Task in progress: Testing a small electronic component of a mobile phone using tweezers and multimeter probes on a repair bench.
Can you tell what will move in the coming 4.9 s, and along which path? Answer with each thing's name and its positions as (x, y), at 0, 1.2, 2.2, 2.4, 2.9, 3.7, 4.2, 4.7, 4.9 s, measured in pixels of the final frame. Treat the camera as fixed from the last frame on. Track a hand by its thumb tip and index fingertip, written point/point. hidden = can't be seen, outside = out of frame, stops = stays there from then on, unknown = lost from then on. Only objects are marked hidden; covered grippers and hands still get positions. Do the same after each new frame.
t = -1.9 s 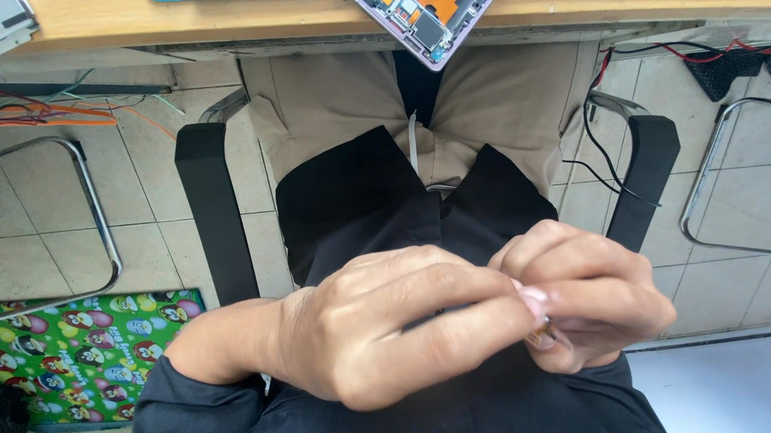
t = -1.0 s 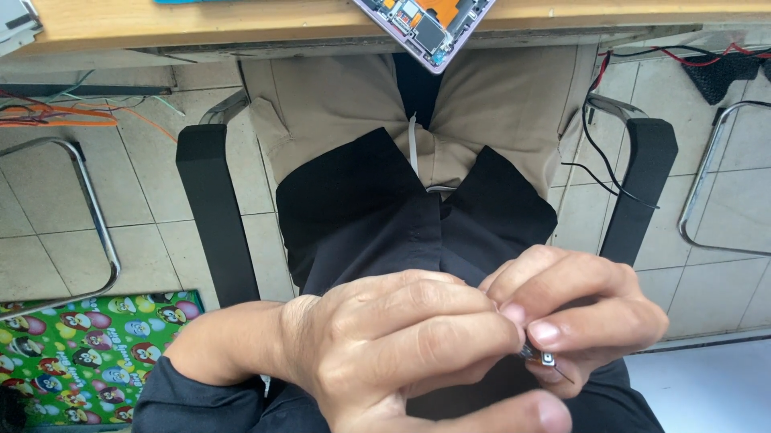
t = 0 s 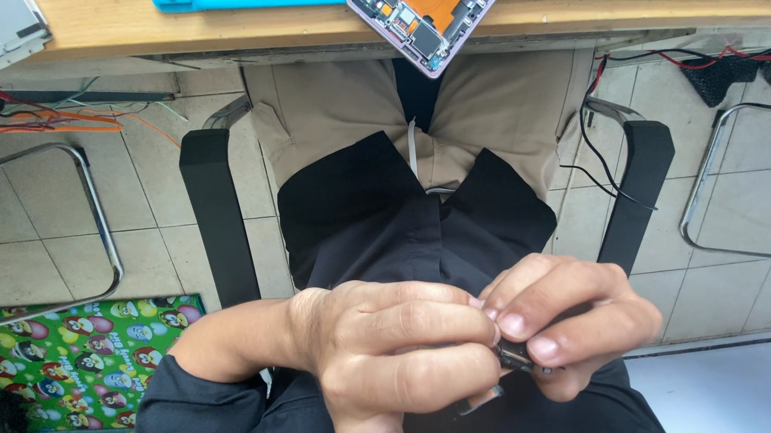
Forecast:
small phone component with orange flex cable: (516, 358) (517, 362) (521, 363) (521, 362) (492, 317) (440, 105) outside outside outside
opened purple phone frame: (425, 22) (425, 22) (425, 22) (425, 22) (425, 22) outside outside outside outside
left hand: (453, 399)/(485, 370) (503, 376)/(485, 377) (514, 364)/(490, 359) (511, 363)/(487, 359) (453, 338)/(468, 297) (422, 112)/(423, 99) outside outside outside
right hand: (548, 382)/(535, 352) (554, 386)/(542, 352) (535, 369)/(528, 348) (535, 367)/(528, 347) (591, 250)/(574, 201) outside outside outside outside

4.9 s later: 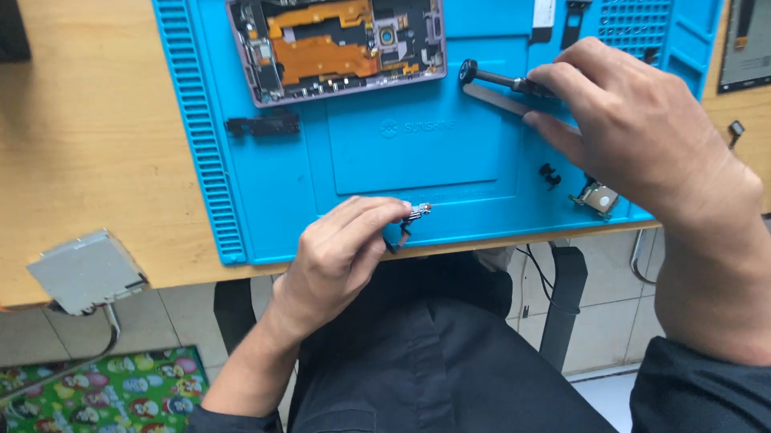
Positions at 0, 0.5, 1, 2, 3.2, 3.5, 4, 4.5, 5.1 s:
small phone component with orange flex cable: (412, 215) (417, 215) (415, 215) (457, 298) (489, 339) (500, 346) (501, 357) stops
metal tweezers: (512, 106) (512, 106) (577, 90) (599, 300) (606, 314) (569, 352) (564, 354) (562, 360) (561, 364)
left hand: (380, 226)/(408, 207) (408, 228)/(411, 210) (406, 228)/(410, 211) (444, 308)/(450, 284) (473, 359)/(473, 337) (471, 369)/(478, 347) (485, 371)/(488, 378) (485, 379)/(488, 381) (485, 380)/(489, 386)
right hand: (533, 120)/(539, 75) (536, 91)/(543, 69) (579, 116)/(579, 95) (600, 319)/(622, 273) (644, 334)/(620, 332) (507, 359)/(525, 347) (526, 370)/(522, 364) (516, 369)/(517, 367) (519, 369)/(517, 371)

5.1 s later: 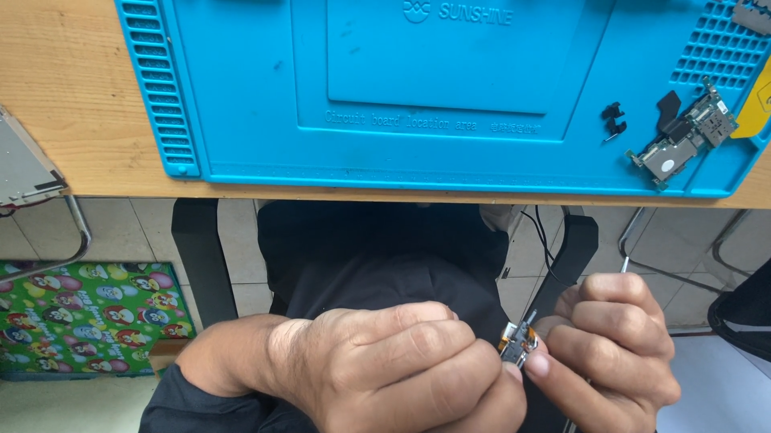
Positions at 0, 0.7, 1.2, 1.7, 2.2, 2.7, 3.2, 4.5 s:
small phone component with orange flex cable: (518, 343) (509, 345) (512, 345) (511, 346) (511, 345) (528, 381) (532, 373) (529, 362)
metal tweezers: (594, 355) (578, 378) (581, 372) (580, 375) (570, 375) (634, 369) (608, 366) (597, 366)
left hand: (507, 371)/(506, 376) (503, 368)/(500, 377) (493, 375)/(494, 377) (487, 381)/(493, 365) (482, 393)/(487, 370) (484, 405)/(499, 369) (506, 378)/(499, 355) (504, 384)/(501, 364)
right hand: (537, 352)/(532, 352) (526, 329)/(518, 355) (525, 337)/(526, 353) (538, 344)/(527, 357) (517, 360)/(517, 365) (593, 370)/(641, 353) (531, 366)/(511, 339) (525, 366)/(508, 349)

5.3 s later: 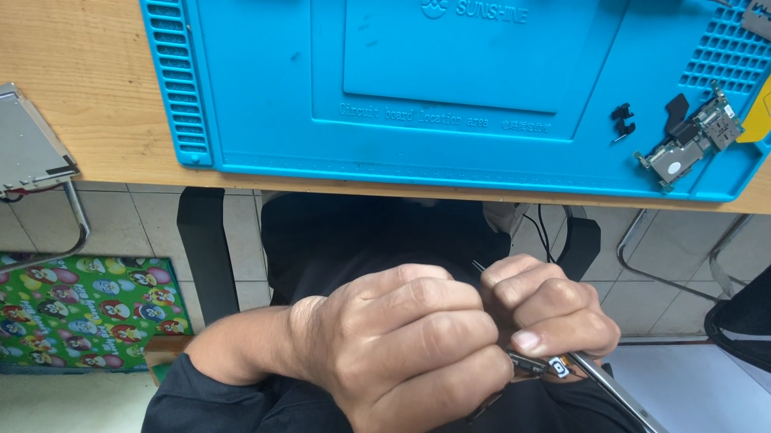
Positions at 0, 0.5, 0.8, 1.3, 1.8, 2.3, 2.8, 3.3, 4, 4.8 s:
small phone component with orange flex cable: (532, 364) (536, 353) (533, 372) (520, 366) (517, 384) (523, 386) (522, 363) (494, 361) (502, 358) (514, 348)
metal tweezers: (587, 364) (583, 355) (597, 375) (593, 389) (597, 395) (587, 391) (598, 364) (597, 392) (584, 393) (585, 367)
left hand: (488, 367)/(501, 353) (514, 353)/(515, 363) (482, 368)/(515, 347) (484, 355)/(511, 347) (486, 383)/(532, 356) (509, 395)/(555, 339) (490, 357)/(521, 332) (501, 364)/(535, 357) (509, 373)/(508, 364) (499, 354)/(502, 323)
right hand: (546, 348)/(520, 343) (591, 373)/(516, 327) (573, 371)/(519, 345) (517, 352)/(534, 350) (519, 361)/(530, 356) (521, 352)/(539, 350) (567, 361)/(524, 331) (506, 364)/(521, 343) (521, 374)/(522, 349) (499, 357)/(525, 321)

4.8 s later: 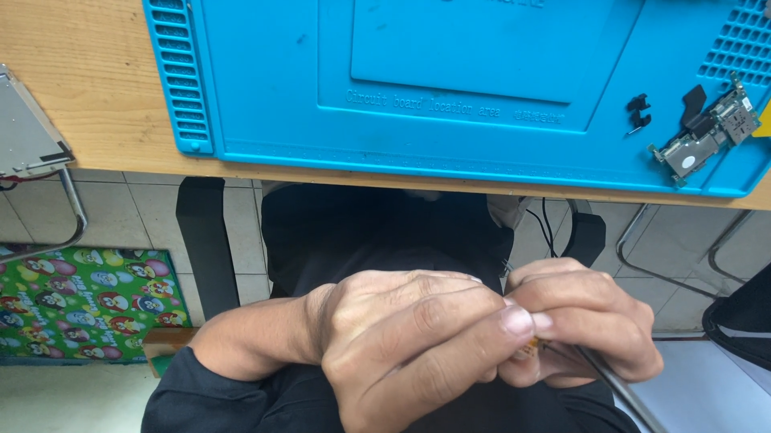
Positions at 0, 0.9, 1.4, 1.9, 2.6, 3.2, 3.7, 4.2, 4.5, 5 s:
small phone component with orange flex cable: (529, 345) (545, 313) (518, 311) (528, 312) (516, 307) (510, 294) (502, 276) (503, 272) (504, 280) (496, 278)
metal tweezers: (600, 366) (617, 322) (616, 334) (622, 348) (606, 353) (618, 339) (594, 334) (576, 347) (566, 357) (552, 363)
left hand: (516, 352)/(522, 320) (521, 354)/(519, 327) (522, 340)/(498, 328) (498, 351)/(513, 305) (496, 331)/(495, 300) (494, 320)/(493, 287) (493, 297)/(483, 270) (498, 298)/(483, 268) (493, 301)/(471, 288) (490, 311)/(473, 257)
right hand: (511, 355)/(537, 318) (532, 343)/(524, 281) (508, 335)/(501, 297) (515, 332)/(515, 303) (501, 324)/(511, 302) (506, 310)/(511, 290) (496, 297)/(509, 275) (485, 306)/(533, 269) (488, 310)/(543, 291) (488, 318)/(513, 297)

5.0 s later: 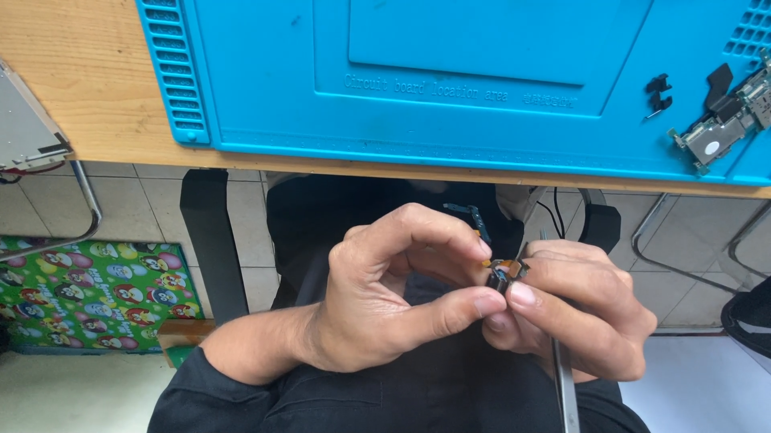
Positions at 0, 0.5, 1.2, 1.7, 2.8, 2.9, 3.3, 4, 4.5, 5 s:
small phone component with orange flex cable: (502, 274) (478, 224) (451, 115) (564, 223) (595, 372) (599, 376) (594, 373) (606, 402) (601, 409) (579, 343)
metal tweezers: (561, 363) (658, 308) (659, 219) (758, 275) (733, 367) (736, 358) (738, 357) (723, 294) (682, 267) (724, 365)
left hand: (495, 309)/(477, 253) (478, 244)/(472, 192) (492, 141)/(481, 150) (543, 241)/(557, 210) (571, 401)/(557, 365) (573, 405)/(561, 372) (576, 405)/(556, 374) (578, 414)/(572, 377) (575, 422)/(567, 386) (563, 359)/(573, 323)
right hand: (494, 316)/(520, 294) (738, 323)/(689, 257) (604, 201)/(624, 182) (668, 268)/(699, 254) (737, 388)/(751, 351) (715, 383)/(745, 343) (689, 381)/(736, 342) (658, 346)/(685, 317) (661, 297)/(649, 305) (614, 338)/(688, 331)

